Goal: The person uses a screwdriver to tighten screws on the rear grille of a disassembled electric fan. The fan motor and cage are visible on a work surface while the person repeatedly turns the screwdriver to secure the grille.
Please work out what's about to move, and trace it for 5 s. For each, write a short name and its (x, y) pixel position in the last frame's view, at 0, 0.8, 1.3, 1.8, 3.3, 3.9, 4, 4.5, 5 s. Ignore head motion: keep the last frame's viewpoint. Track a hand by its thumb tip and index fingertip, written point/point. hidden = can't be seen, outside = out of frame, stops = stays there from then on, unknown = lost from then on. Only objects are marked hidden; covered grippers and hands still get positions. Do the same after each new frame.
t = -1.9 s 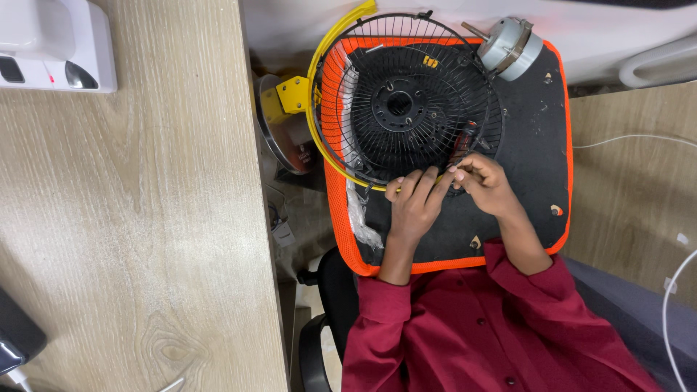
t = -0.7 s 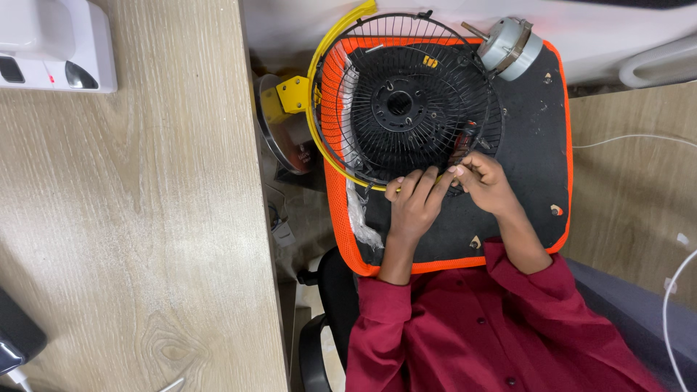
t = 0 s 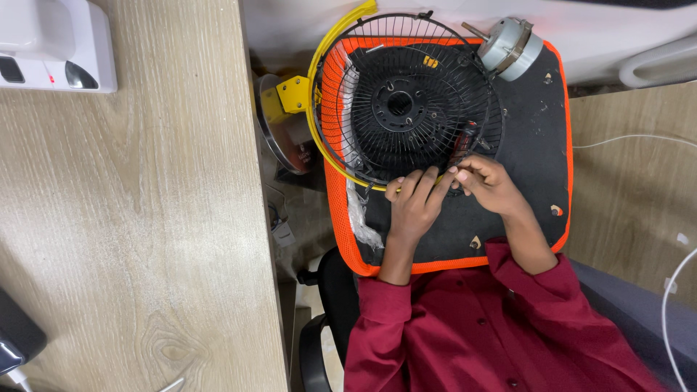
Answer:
right hand: (458, 173)/(452, 171) (458, 173)/(455, 169) (453, 186)/(451, 179) (461, 181)/(461, 178) (480, 175)/(466, 166) (468, 172)/(463, 168) (470, 173)/(459, 168) (464, 175)/(458, 169) (479, 186)/(474, 174)

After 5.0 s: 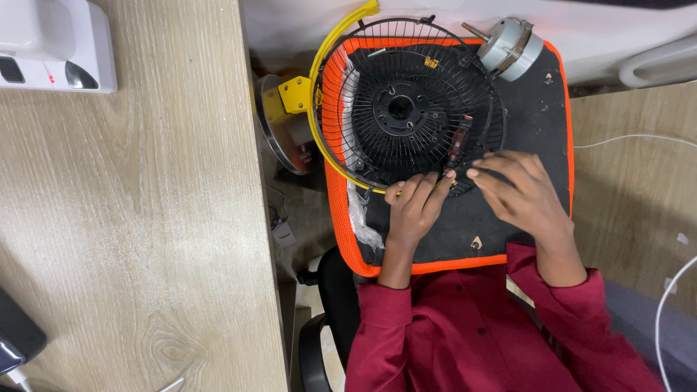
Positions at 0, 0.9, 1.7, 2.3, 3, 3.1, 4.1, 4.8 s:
black wire fan grille: (401, 108) (401, 110) (403, 117) (431, 117) stops
yellow curved fan stand with round base: (303, 97) (303, 97) (304, 104) (310, 104) (307, 108) (304, 111) (311, 95) (320, 84)
small yellow plastic clip: hidden hidden (471, 194) (481, 162) (498, 152) (503, 147) (493, 165) (493, 175)
left hand: (446, 181)/(450, 172) (449, 186)/(446, 182) (446, 195)/(450, 191) (451, 196)/(456, 190) (451, 196)/(453, 193) (449, 193)/(452, 191) (464, 219)/(474, 212) (449, 196)/(466, 185)
right hand: (478, 186)/(473, 174) (455, 180)/(450, 180) (463, 196)/(478, 184) (467, 164)/(485, 147) (484, 153)/(506, 138) (490, 149)/(512, 133) (481, 169)/(502, 153) (478, 177)/(496, 160)

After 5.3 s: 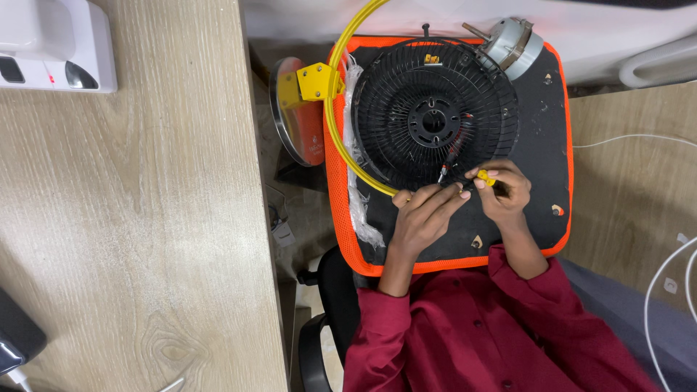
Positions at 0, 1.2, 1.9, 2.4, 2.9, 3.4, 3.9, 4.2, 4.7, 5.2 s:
yellow curved fan stand with round base: (320, 85) (322, 93) (314, 98) stops
small yellow plastic clip: (486, 177) (483, 147) (479, 164) (463, 200) (462, 198) (458, 197) (458, 199) (458, 200) (458, 202) hidden
left hand: (452, 198)/(466, 192) (447, 207)/(462, 189) (447, 199)/(457, 184) (446, 204)/(453, 191) (448, 202)/(452, 194) (449, 202)/(452, 196) (452, 202)/(456, 194) (452, 203)/(454, 196) (448, 202)/(455, 192) (449, 203)/(456, 189)
right hand: (475, 175)/(488, 170) (476, 145)/(487, 139) (468, 164)/(483, 154) (460, 200)/(466, 193) (461, 199)/(466, 196) (467, 202)/(462, 197) (462, 208)/(461, 198) (458, 201)/(462, 193) (460, 201)/(462, 196) (462, 213)/(459, 198)

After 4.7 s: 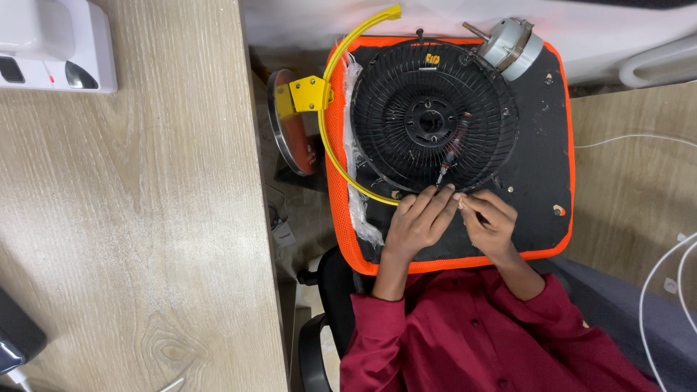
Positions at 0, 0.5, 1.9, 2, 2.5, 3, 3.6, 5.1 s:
right hand: (460, 201)/(462, 196) (462, 213)/(459, 198) (463, 179)/(461, 166) (465, 183)/(461, 172) (456, 193)/(459, 190) (482, 190)/(469, 186) (464, 200)/(465, 186) (454, 192)/(453, 190)

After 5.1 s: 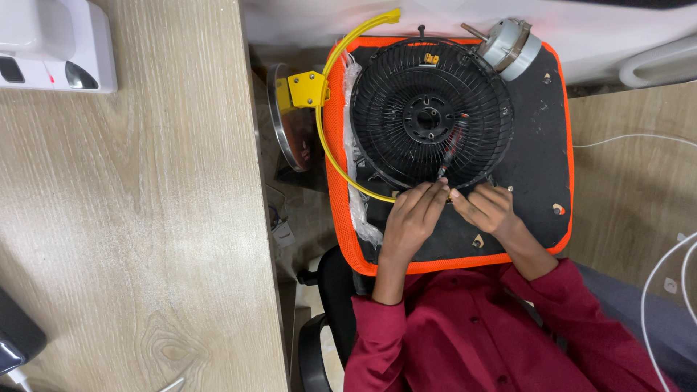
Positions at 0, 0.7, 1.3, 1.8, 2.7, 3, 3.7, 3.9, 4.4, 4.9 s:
yellow curved fan stand with round base: (311, 91) (313, 92) (312, 96) (311, 97) (316, 106) (318, 104) (318, 103) stops
small yellow plastic clip: hidden hidden (449, 208) (448, 207) hidden hidden (464, 190) (463, 190) (462, 193) hidden
left hand: (440, 200)/(446, 185) (435, 205)/(446, 192) (440, 210)/(447, 198) (443, 210)/(449, 195) (460, 197)/(476, 182) (460, 200)/(474, 184) (462, 203)/(478, 187) (460, 203)/(477, 187) (457, 203)/(474, 188) (465, 202)/(468, 189)
right hand: (453, 192)/(453, 190) (454, 194)/(451, 195) (454, 204)/(456, 203) (452, 202)/(452, 202) (469, 195)/(476, 174) (477, 190)/(478, 178) (473, 190)/(476, 180) (482, 193)/(483, 179) (500, 187)/(480, 175) (484, 185)/(480, 183)

